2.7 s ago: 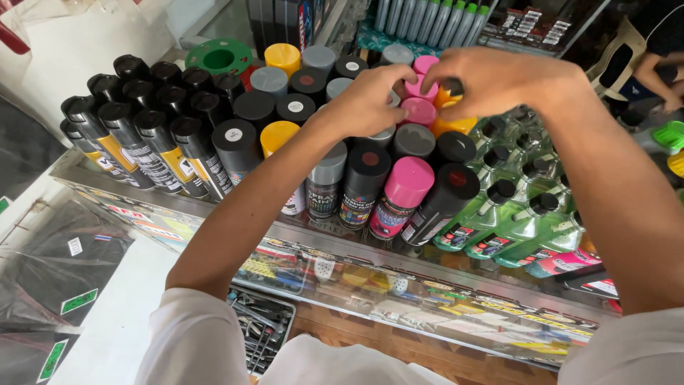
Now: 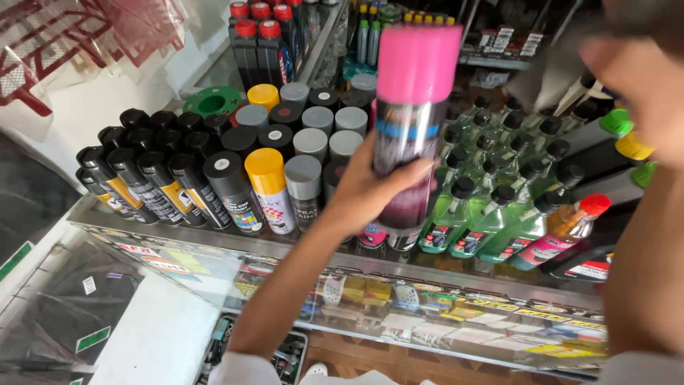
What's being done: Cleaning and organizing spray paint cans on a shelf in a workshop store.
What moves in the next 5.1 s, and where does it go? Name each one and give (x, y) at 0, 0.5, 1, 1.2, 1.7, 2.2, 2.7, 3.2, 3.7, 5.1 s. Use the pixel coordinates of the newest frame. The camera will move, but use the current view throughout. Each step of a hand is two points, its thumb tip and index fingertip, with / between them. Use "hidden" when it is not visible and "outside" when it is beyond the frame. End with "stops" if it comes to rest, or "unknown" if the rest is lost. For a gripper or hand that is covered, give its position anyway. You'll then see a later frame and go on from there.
black spray can with pink cap: (409, 128) (441, 264) (456, 273) (424, 280) (368, 312) (338, 318) (361, 319) (383, 329) (394, 332) (377, 306)
small dark wiping cloth: (550, 73) (513, 210) (483, 323) (466, 318) (383, 331) (349, 360) (363, 356) (382, 338) (416, 314) (392, 332)
left hand: (426, 171)/(421, 136) (449, 290)/(431, 243) (453, 301)/(457, 281) (421, 305)/(413, 267) (363, 331)/(370, 302) (327, 335)/(341, 300) (328, 324)/(356, 303) (358, 333)/(373, 310) (386, 340)/(390, 310) (362, 305)/(368, 288)
right hand: (607, 105)/(592, 54) (415, 343)/(473, 280) (482, 347)/(463, 299) (454, 348)/(467, 285) (379, 361)/(379, 309) (350, 375)/(346, 364) (366, 372)/(352, 351) (389, 351)/(385, 337) (415, 326)/(408, 311) (391, 376)/(373, 348)

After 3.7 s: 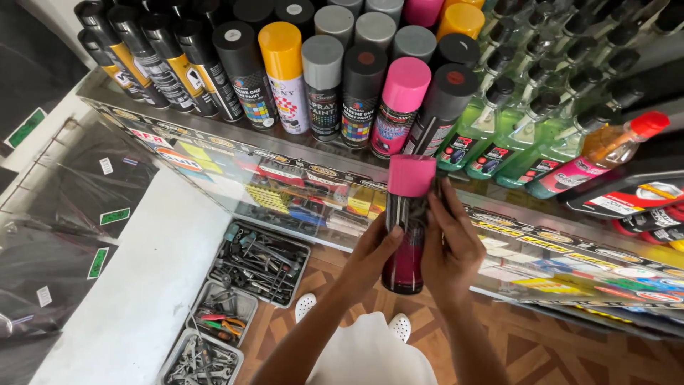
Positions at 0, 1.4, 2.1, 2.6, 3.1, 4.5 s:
black spray can with pink cap: (406, 225) (391, 202) (394, 206) (397, 203) (409, 218) (416, 210)
small dark wiping cloth: (434, 201) (406, 220) (393, 259) (398, 232) (425, 197) (434, 234)
left hand: (399, 227)/(404, 207) (378, 196)/(384, 188) (384, 203)/(384, 185) (379, 203)/(402, 197) (392, 215)/(406, 198) (405, 213)/(408, 190)
right hand: (431, 212)/(428, 196) (399, 258)/(386, 231) (396, 273)/(404, 240) (399, 252)/(403, 214) (423, 212)/(430, 172) (427, 265)/(427, 227)

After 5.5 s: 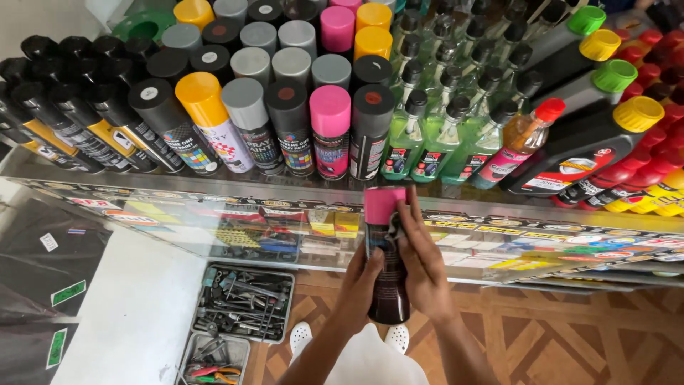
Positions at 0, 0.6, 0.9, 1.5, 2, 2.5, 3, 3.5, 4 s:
black spray can with pink cap: (387, 255) (365, 254) (365, 253) (357, 248) (341, 245) (341, 240) (349, 238) (361, 242) (355, 243)
small dark wiping cloth: (400, 220) (424, 273) (446, 300) (378, 277) (374, 292) (361, 270) (357, 249) (369, 214) (371, 215)
left hand: (379, 255)/(386, 231) (350, 250)/(370, 241) (352, 250)/(369, 237) (348, 251)/(354, 231) (345, 254)/(340, 225) (329, 243)/(335, 218) (332, 243)/(341, 223) (342, 247)/(347, 231) (348, 249)/(351, 223)
right hand: (398, 240)/(395, 203) (427, 274)/(411, 264) (452, 298)/(439, 300) (367, 328)/(372, 277) (353, 346)/(360, 291) (347, 337)/(352, 278) (343, 314)/(344, 251) (345, 271)/(355, 214) (356, 272)/(362, 212)

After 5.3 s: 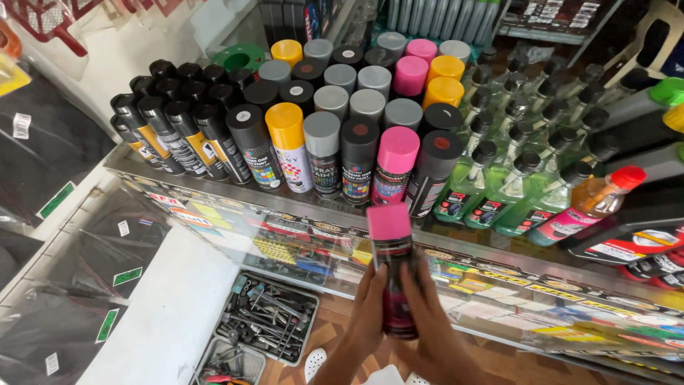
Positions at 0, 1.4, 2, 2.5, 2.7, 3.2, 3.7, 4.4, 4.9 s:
black spray can with pink cap: (394, 272) (402, 272) (418, 296) (413, 292) (428, 300) (425, 306) (420, 302) (426, 310) (380, 285)
small dark wiping cloth: (415, 267) (430, 286) (444, 285) (438, 308) (451, 261) (457, 283) (449, 294) (456, 287) (425, 330)
left hand: (381, 271)/(393, 254) (399, 282)/(403, 261) (410, 303)/(417, 272) (410, 303)/(414, 273) (424, 310)/(429, 280) (421, 315)/(421, 278) (419, 312)/(416, 280) (421, 308)/(430, 287) (411, 302)/(397, 277)
right hand: (393, 338)/(402, 269) (418, 348)/(424, 275) (420, 353)/(432, 281) (412, 379)/(428, 304) (425, 329)/(440, 262) (430, 351)/(452, 274) (423, 366)/(447, 286) (430, 359)/(456, 275) outside/(409, 313)

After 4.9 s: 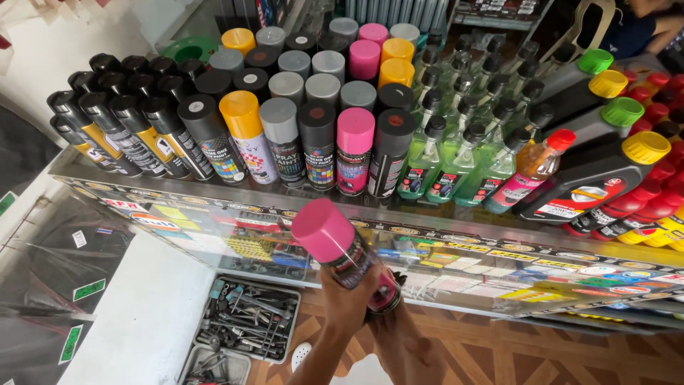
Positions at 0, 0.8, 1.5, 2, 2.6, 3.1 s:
black spray can with pink cap: (348, 258) (345, 270) (407, 293) (391, 282) (372, 287) (357, 215)
small dark wiping cloth: (391, 294) (374, 326) (440, 237) (420, 237) (382, 221) (390, 244)
left hand: (377, 271)/(364, 250) (376, 285)/(363, 256) (423, 321)/(407, 273) (407, 302)/(398, 261) (377, 306)/(382, 269) (370, 219)/(352, 196)
right hand: (414, 350)/(376, 281) (420, 348)/(367, 305) (432, 308)/(433, 236) (401, 287)/(423, 225) (376, 270)/(373, 217) (369, 291)/(393, 231)

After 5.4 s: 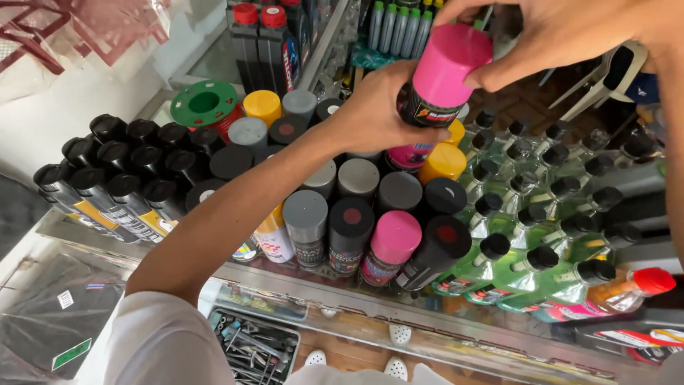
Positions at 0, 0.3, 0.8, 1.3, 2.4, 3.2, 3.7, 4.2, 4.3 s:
black spray can with pink cap: (435, 102) (423, 108) (408, 140) (400, 151) (405, 158) stops
black spray can with pink cap: hidden hidden hidden hidden (402, 119) (407, 114) (419, 63) (391, 74) (385, 94)
small dark wiping cloth: hidden (473, 48) (428, 120) (417, 140) (419, 114) (427, 89) (463, 1) (508, 62) hidden
left hand: (439, 139)/(437, 91) (426, 148)/(421, 105) (399, 144)/(397, 94) (391, 142)/(393, 99) (383, 145)/(401, 113) (379, 140)/(383, 109) (427, 120)/(399, 59) (421, 117)/(396, 46) (405, 126)/(376, 46)

